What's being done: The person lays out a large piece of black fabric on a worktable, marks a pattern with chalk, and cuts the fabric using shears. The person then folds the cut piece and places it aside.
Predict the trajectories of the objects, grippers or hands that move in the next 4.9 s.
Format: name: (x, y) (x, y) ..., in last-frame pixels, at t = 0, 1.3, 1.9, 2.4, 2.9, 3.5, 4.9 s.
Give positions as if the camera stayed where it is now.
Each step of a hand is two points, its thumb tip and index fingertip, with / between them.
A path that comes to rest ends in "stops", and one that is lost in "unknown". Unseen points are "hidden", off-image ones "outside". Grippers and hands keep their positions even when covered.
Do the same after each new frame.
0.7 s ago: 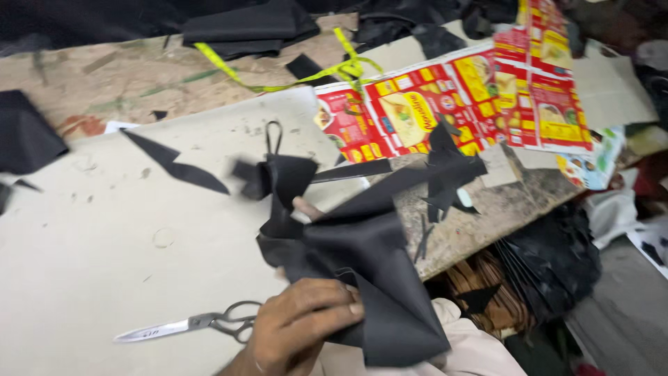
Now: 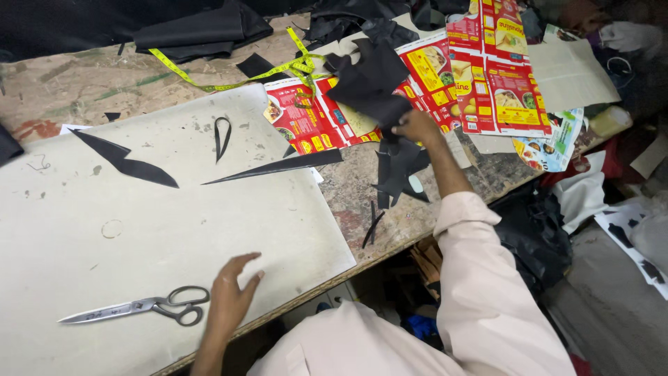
bunch of black fabric scraps: (287, 165) (197, 170) (237, 151) (256, 185) (391, 276) hidden hidden
left hand: (261, 272)/(257, 254) (189, 177)/(190, 167) (234, 143)/(231, 134) (264, 210)/(239, 178) (379, 295)/(390, 255) (341, 313)/(361, 306) outside
right hand: (384, 130)/(396, 120) (382, 187)/(393, 172) (243, 142)/(242, 126) (259, 214)/(251, 185) (398, 290)/(394, 268) (340, 261)/(332, 250) outside

